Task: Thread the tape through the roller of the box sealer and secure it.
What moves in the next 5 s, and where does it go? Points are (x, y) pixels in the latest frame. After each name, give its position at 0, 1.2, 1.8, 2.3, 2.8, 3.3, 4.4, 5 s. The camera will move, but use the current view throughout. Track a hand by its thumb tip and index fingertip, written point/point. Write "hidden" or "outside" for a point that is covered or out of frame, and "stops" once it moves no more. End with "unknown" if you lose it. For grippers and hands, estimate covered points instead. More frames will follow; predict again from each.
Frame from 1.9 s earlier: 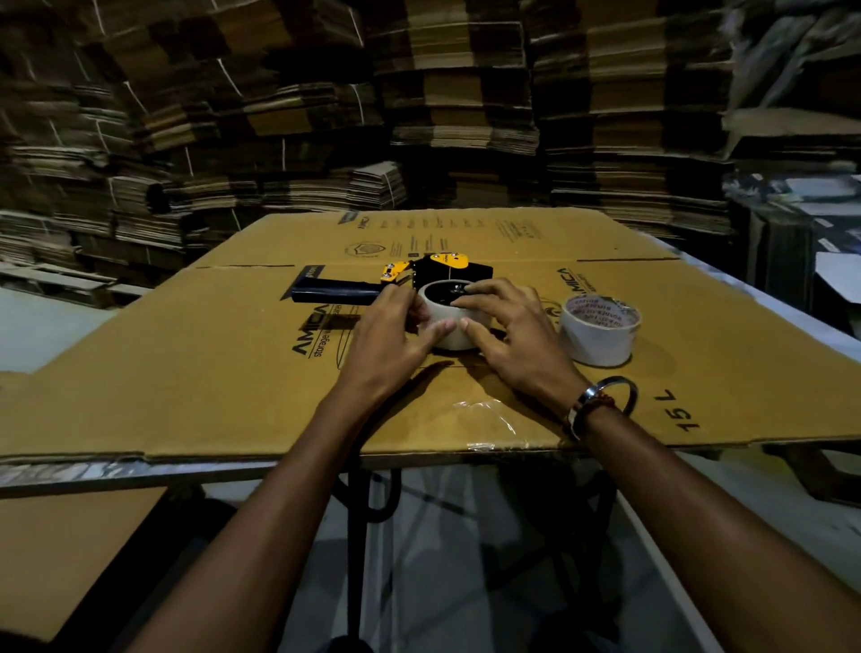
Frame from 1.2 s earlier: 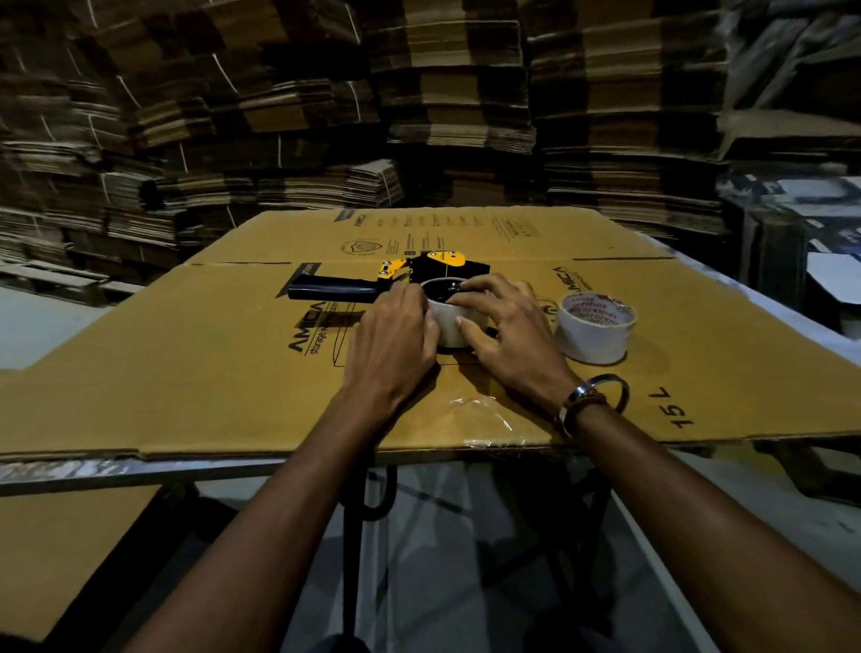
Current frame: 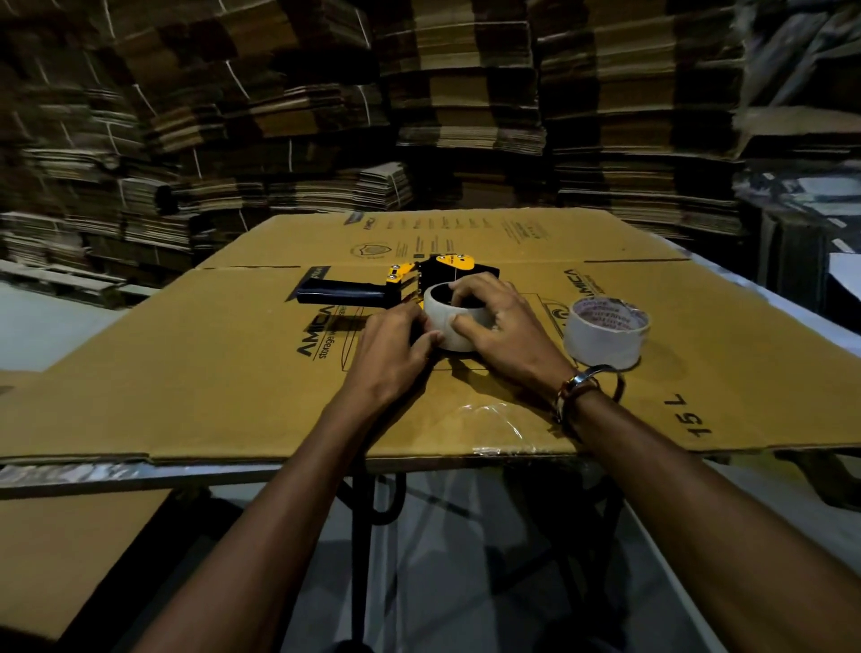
left hand: (442, 330)/(433, 330) (437, 336)/(432, 336) (440, 337)/(436, 341) (452, 326)/(438, 322) (434, 324)/(433, 328) (445, 309)/(436, 308) (432, 329)/(435, 330) (439, 329)/(436, 329)

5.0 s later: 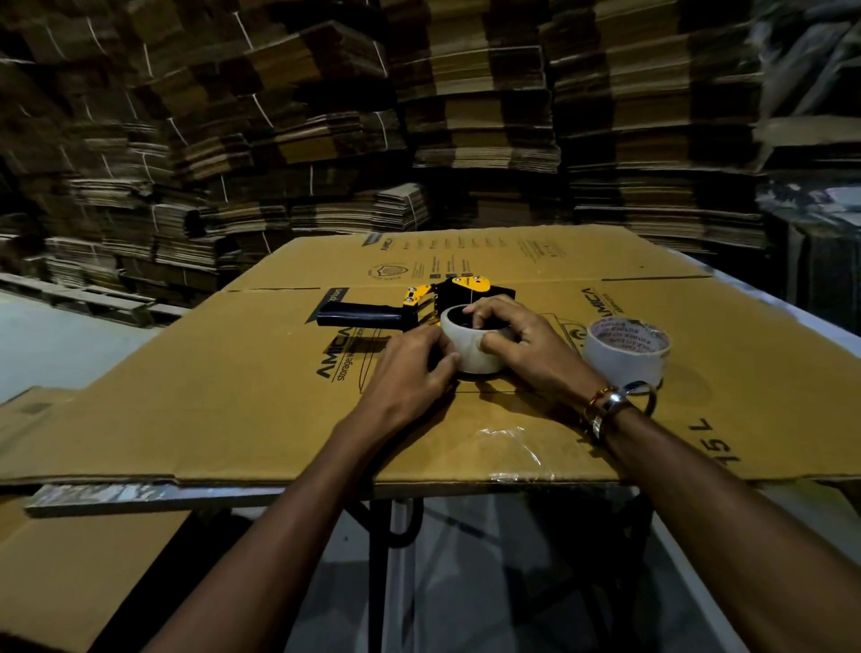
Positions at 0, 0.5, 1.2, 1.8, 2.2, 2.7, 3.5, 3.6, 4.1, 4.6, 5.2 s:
yellow and black tape dispenser: (424, 304) (424, 304) (425, 310) (420, 348) (456, 360) (498, 354) (443, 366) (443, 368) (468, 382) (484, 374) (485, 379)
clear packing tape roll: (472, 339) (473, 339) (473, 337) (480, 334) (474, 324) (474, 325) (475, 311) (470, 311) (470, 328) (466, 328) (463, 329)
left hand: (455, 352)/(452, 351) (441, 356)/(445, 360) (388, 325)/(384, 298) (413, 356)/(407, 359) (469, 380)/(459, 387) (552, 401)/(548, 368) (449, 309)/(458, 313) (448, 311)/(456, 317) (447, 314)/(459, 319) (455, 331)/(459, 331) (454, 332)/(460, 338)
right hand: (484, 339)/(474, 333) (485, 341)/(475, 335) (485, 343)/(476, 332) (479, 337)/(474, 326) (478, 332)/(470, 328) (478, 336)/(473, 329) (444, 324)/(463, 369) (452, 313)/(466, 368) (465, 332)/(477, 313) (485, 351)/(503, 332) (488, 349)/(501, 339)

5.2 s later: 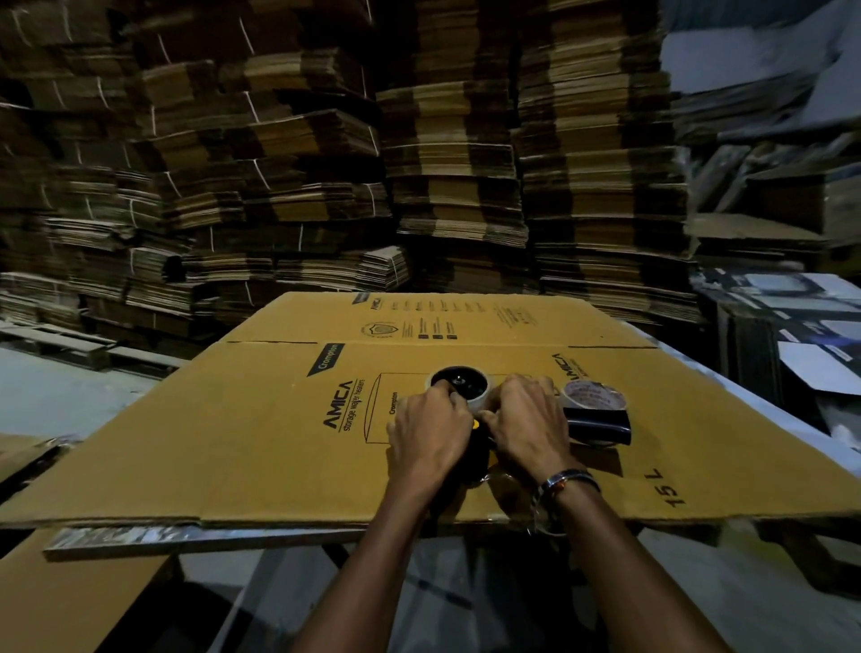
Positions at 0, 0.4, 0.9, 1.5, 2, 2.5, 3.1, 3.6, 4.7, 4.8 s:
yellow and black tape dispenser: (479, 432) (483, 434) (483, 441) (462, 407) (459, 401) (467, 400) (473, 399) (479, 400) (479, 394) (480, 393)
clear packing tape roll: (460, 388) (461, 389) (467, 391) (449, 372) (444, 365) (445, 367) (446, 366) (449, 367) stops
left hand: (455, 391)/(457, 395) (457, 394)/(452, 380) (457, 393)/(455, 383) (436, 374)/(433, 370) (432, 369)/(430, 364) (432, 368)/(429, 363) (433, 369)/(430, 363) (432, 367)/(431, 364) (435, 360)/(434, 355) (434, 360)/(433, 354)
right hand: (481, 406)/(491, 397) (477, 412)/(492, 404) (489, 426)/(494, 427) (464, 400)/(466, 406) (468, 399)/(465, 402) (476, 408)/(475, 418) (480, 415)/(491, 426) (491, 429)/(505, 440) (509, 442)/(521, 453) (513, 439)/(525, 452)

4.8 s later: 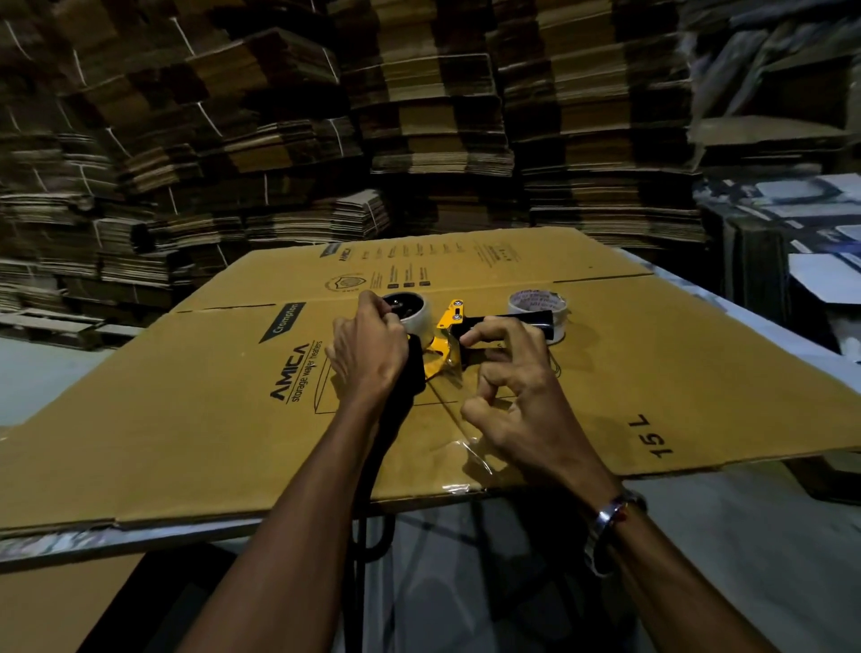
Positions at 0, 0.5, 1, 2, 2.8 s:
left hand: (386, 313)/(386, 306) (388, 305)/(385, 306) (427, 437)/(421, 434) (370, 424)/(365, 436) (333, 382)/(332, 383)
right hand: (469, 399)/(484, 413) (471, 404)/(487, 417) (435, 426)/(453, 435) (389, 406)/(422, 403) (473, 362)/(440, 307)

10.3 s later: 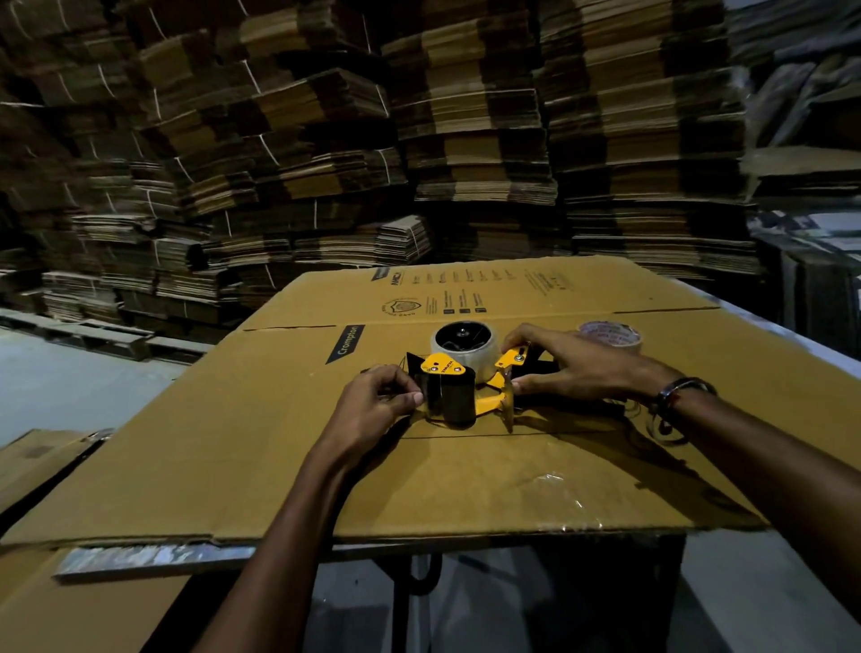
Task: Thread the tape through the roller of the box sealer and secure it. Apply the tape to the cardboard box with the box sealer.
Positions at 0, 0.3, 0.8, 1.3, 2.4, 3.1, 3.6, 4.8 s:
yellow and black tape dispenser: (496, 382) (495, 381) (492, 380) (499, 384) (551, 302) (550, 349) (700, 419) (711, 519)
clear packing tape roll: (465, 346) (465, 346) (465, 346) (469, 348) hidden hidden (719, 314) (730, 427)
left hand: (417, 397)/(417, 398) (415, 399)/(415, 399) (415, 399)/(413, 399) (409, 401)/(411, 400) (449, 297)/(468, 280) (460, 324)/(469, 327) (601, 377)/(590, 377) (606, 451)/(630, 455)
right hand: (518, 383)/(501, 349) (514, 384)/(494, 347) (491, 386)/(497, 340) (531, 402)/(516, 384) (584, 323)/(620, 314) (578, 376)/(617, 371) (726, 446)/(741, 456) (767, 630)/(759, 545)

